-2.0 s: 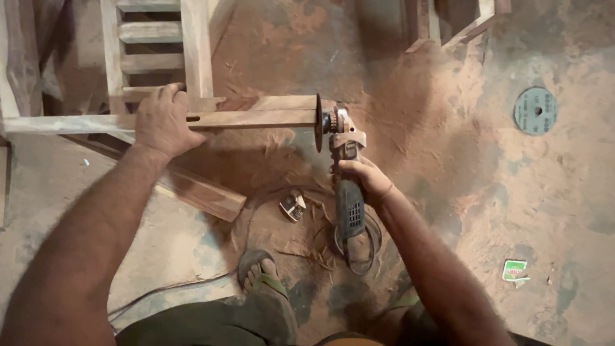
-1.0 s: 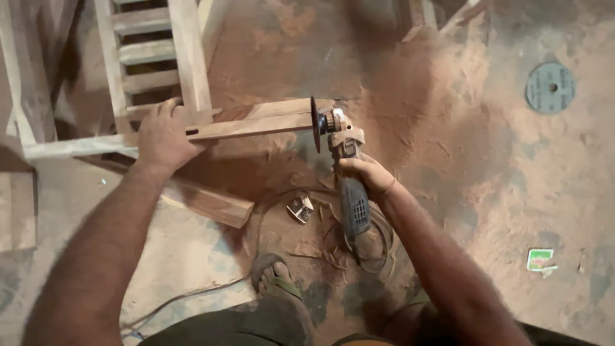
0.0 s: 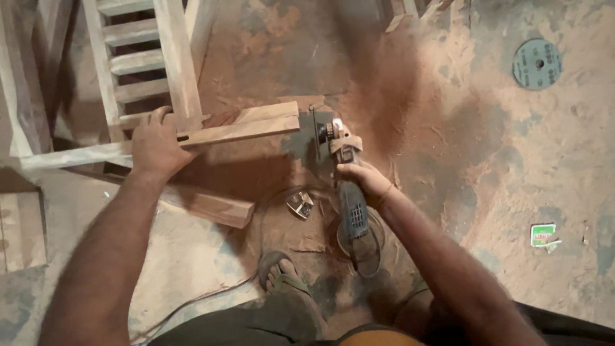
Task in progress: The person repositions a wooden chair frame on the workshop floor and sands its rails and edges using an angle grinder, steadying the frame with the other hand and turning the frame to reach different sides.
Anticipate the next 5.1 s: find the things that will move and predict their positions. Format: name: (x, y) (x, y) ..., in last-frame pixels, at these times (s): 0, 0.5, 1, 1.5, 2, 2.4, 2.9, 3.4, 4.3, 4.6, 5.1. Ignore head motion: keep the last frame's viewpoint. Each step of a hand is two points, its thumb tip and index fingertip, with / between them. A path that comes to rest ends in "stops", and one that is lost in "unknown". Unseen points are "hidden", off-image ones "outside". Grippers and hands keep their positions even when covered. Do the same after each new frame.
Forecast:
corded angle grinder: (349, 177) (337, 179) (336, 188) (343, 175) (331, 182) (330, 181) (332, 176) (347, 172) (349, 176) (350, 183) (341, 183)
left hand: (210, 146)/(175, 117) (203, 148)/(173, 119) (190, 148)/(170, 115) (204, 148)/(171, 116) (193, 151)/(172, 119) (204, 148)/(171, 114) (204, 149)/(171, 117) (210, 148)/(173, 116) (210, 148)/(178, 110) (211, 145)/(179, 112) (207, 148)/(175, 116)
right hand: (341, 166)/(335, 164) (327, 167)/(322, 165) (325, 178)/(320, 175) (335, 163)/(327, 162) (322, 174)/(318, 168) (323, 171)/(319, 168) (325, 167)/(320, 164) (342, 162)/(332, 159) (341, 165)/(335, 163) (343, 171)/(336, 173) (332, 176)/(328, 170)

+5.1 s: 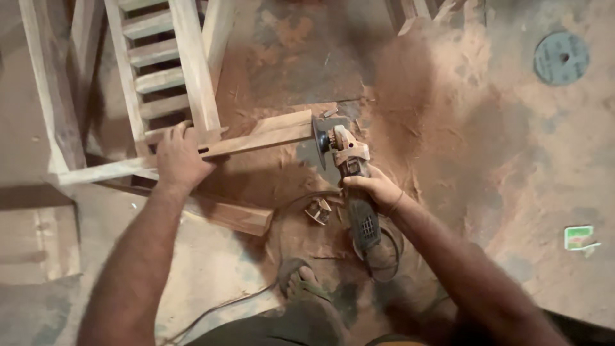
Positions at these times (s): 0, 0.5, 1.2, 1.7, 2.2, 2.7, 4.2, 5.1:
corded angle grinder: (357, 187) (350, 178) (351, 180) (352, 185) (351, 181) (352, 187) (358, 192) (354, 194)
left hand: (226, 159)/(196, 129) (224, 159)/(194, 132) (212, 165)/(193, 132) (225, 158)/(192, 130) (214, 161)/(193, 132) (222, 161)/(190, 132) (226, 158)/(193, 127) (229, 160)/(196, 130)
right hand: (349, 181)/(344, 175) (338, 171)/(335, 168) (340, 172)/(337, 165) (341, 176)/(337, 168) (339, 173)/(336, 167) (339, 176)/(336, 171) (348, 183)/(344, 179) (344, 184)/(342, 180)

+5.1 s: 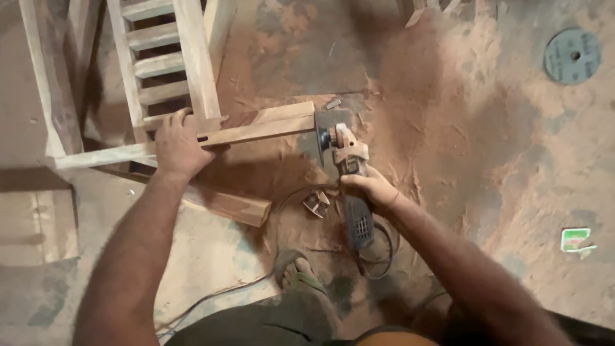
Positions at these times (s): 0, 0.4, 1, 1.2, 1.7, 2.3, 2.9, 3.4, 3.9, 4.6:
corded angle grinder: (354, 187) (363, 186) (357, 164) (360, 175) (364, 180) (355, 188) (422, 165) (422, 169) (420, 167) (418, 154)
left hand: (228, 149)/(196, 117) (232, 146)/(194, 115) (232, 150)/(197, 115) (230, 151)/(197, 116) (233, 147)/(198, 115) (226, 146)/(196, 116) (303, 149)/(304, 101) (298, 139)/(305, 121) (301, 130)/(298, 103) (223, 120)/(192, 104)
right hand: (344, 177)/(342, 172) (361, 167)/(351, 172) (350, 153)/(345, 158) (352, 160)/(347, 164) (357, 166)/(351, 168) (349, 176)/(340, 172) (435, 137)/(404, 144) (443, 139)/(404, 145) (438, 135)/(400, 142) (423, 128)/(408, 125)

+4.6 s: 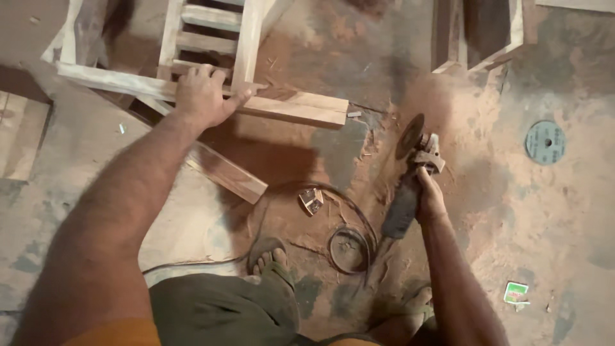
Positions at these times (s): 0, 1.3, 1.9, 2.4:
corded angle grinder: (411, 185) (354, 192) (348, 193) (354, 185)
left hand: (251, 93)/(224, 68) (257, 103)/(240, 61) (250, 111)/(218, 69) (249, 110)/(219, 69)
right hand: (423, 162)/(409, 157) (355, 170)/(346, 168) (345, 169)/(334, 168) (350, 158)/(337, 156)

